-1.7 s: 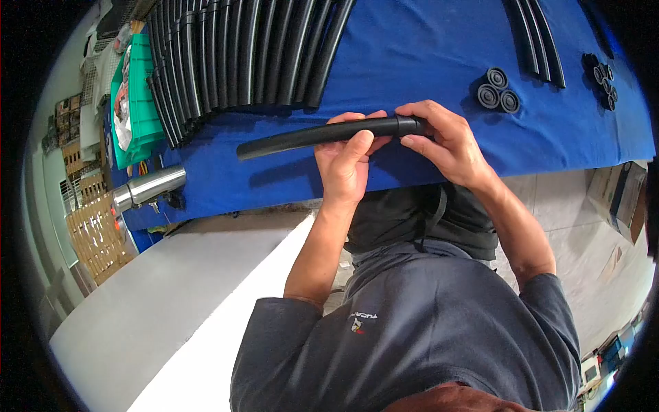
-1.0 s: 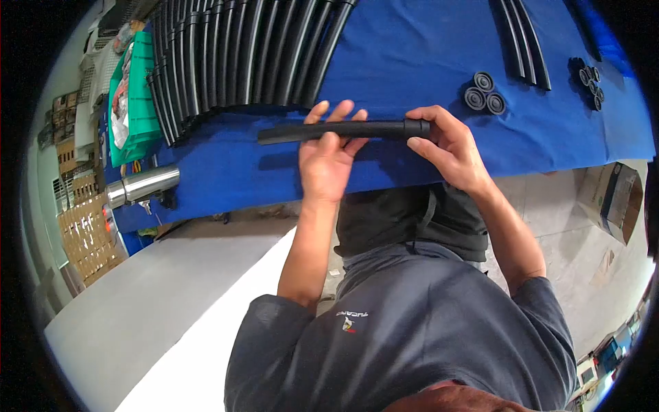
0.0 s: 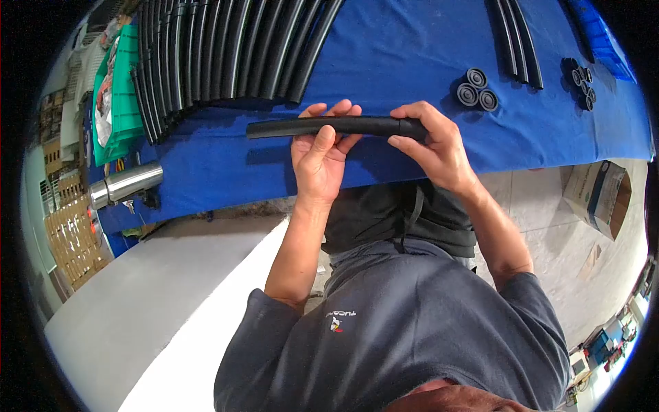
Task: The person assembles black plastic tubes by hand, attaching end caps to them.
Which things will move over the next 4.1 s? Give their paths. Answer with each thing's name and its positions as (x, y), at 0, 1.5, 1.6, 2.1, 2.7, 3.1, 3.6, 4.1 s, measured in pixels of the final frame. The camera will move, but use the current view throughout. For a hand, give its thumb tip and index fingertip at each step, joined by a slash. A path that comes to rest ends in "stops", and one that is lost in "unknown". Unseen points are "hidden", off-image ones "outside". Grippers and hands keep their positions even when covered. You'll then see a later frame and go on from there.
left hand: (328, 127)/(323, 109) (332, 135)/(324, 116) (332, 135)/(324, 115) (332, 132)/(320, 114) (334, 135)/(327, 114) stops
right hand: (393, 139)/(396, 112) (392, 147)/(396, 127) (393, 146)/(396, 124) (388, 142)/(391, 121) (391, 146)/(393, 125) (397, 146)/(403, 111) (393, 146)/(398, 120) (394, 152)/(399, 127)

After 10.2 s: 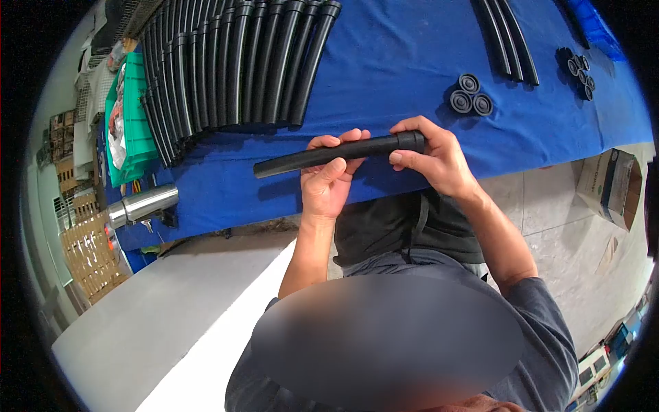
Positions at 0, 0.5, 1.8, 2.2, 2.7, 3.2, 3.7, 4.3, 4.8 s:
black plastic tube with end cap: (339, 152) (339, 148) (340, 151) (337, 152) (345, 143) (346, 161) (205, 77) (175, 76) (174, 83)
left hand: (342, 163)/(334, 138) (341, 157)/(334, 133) (343, 159)/(335, 137) (344, 160)/(335, 138) (383, 197)/(375, 180) (340, 175)/(351, 146) (214, 95)/(196, 81) (193, 68)/(179, 54) (196, 66)/(171, 62)
right hand: (393, 154)/(394, 134) (392, 151)/(395, 126) (393, 151)/(391, 132) (392, 155)/(392, 135) (398, 148)/(397, 131) (396, 159)/(395, 139) (392, 156)/(393, 107) (392, 153)/(389, 118) (393, 153)/(388, 124)

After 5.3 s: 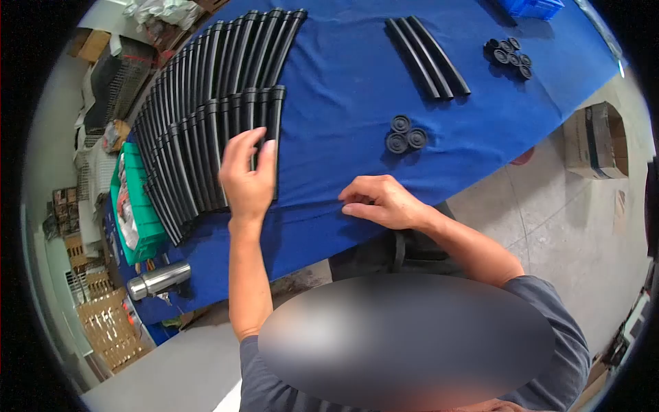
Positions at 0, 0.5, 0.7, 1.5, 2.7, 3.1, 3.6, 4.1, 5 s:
black plastic tube: (414, 57) (414, 57) (415, 59) (327, 110) (305, 188) (305, 190) (306, 189) (306, 186) (296, 226)
round black end cap: (399, 125) (399, 125) (399, 125) (399, 125) (400, 122) (385, 69) (385, 66) stops
round black end cap: (396, 143) (396, 143) (396, 143) (396, 143) (394, 143) (378, 90) (381, 79) stops
left hand: (270, 141)/(263, 129) (410, 66)/(411, 59) (416, 60)/(414, 56) (329, 121)/(324, 90) (315, 202)/(302, 175) (316, 201)/(303, 175) (314, 201)/(303, 175) (316, 201)/(304, 175) (284, 232)/(273, 215)
right hand: (347, 211)/(346, 198) (350, 211)/(346, 199) (352, 211)/(348, 198) (352, 214)/(350, 204) (402, 156)/(384, 130) (388, 99)/(374, 81) (394, 93)/(370, 57) (352, 167)/(350, 148) (360, 218)/(341, 190)

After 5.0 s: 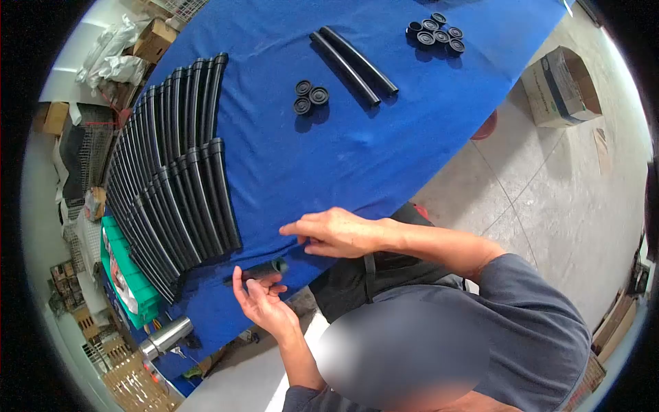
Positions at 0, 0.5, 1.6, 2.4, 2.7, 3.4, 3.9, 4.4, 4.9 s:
black plastic tube: (257, 272) (295, 252) (294, 244) (283, 259) (285, 248) (291, 254) (287, 257) (270, 260) (265, 259)
round black end cap: (319, 96) (319, 96) (319, 96) (319, 96) (319, 96) (319, 96) (319, 96) (319, 96) (308, 162)
left hand: (247, 281)/(236, 266) (299, 264)/(275, 249) (297, 258)/(286, 235) (289, 274)/(290, 260) (291, 263)/(268, 254) (292, 265)/(284, 244) (284, 265)/(306, 245) (286, 260)/(274, 237) (275, 261)/(267, 237)
right hand: (311, 252)/(285, 232) (312, 256)/(292, 233) (311, 240)/(302, 230) (315, 248)/(297, 234) (311, 248)/(293, 230) (311, 251)/(292, 232) (310, 255)/(311, 234) (317, 114)/(315, 73) (309, 175)/(297, 151)

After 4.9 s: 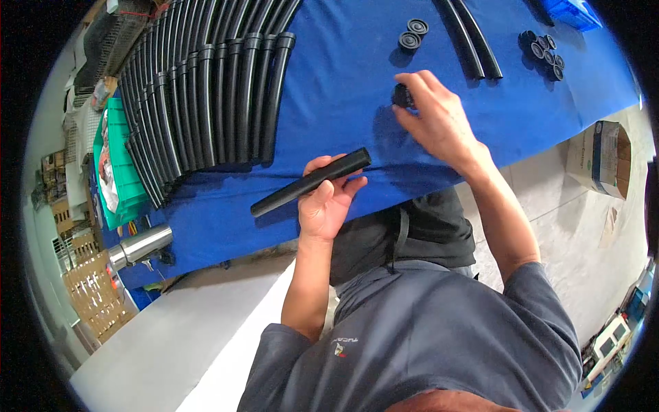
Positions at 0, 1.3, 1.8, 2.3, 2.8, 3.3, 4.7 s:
black plastic tube: (311, 182) (336, 171) (345, 182) (335, 190) (286, 180) (290, 177) (315, 178)
round black end cap: (404, 96) (398, 96) (398, 96) (398, 96) (398, 96) (366, 149) (393, 161)
left hand: (323, 188)/(322, 157) (341, 192)/(329, 172) (339, 192)/(336, 171) (336, 206)/(359, 182) (327, 166)/(322, 144) (328, 169)/(323, 146) (306, 186)/(302, 159)
right hand: (400, 109)/(400, 79) (365, 178)/(362, 158) (370, 187)/(361, 161) (365, 194)/(376, 171) (396, 108)/(386, 80) (359, 163)/(359, 137) (377, 174)/(373, 146)

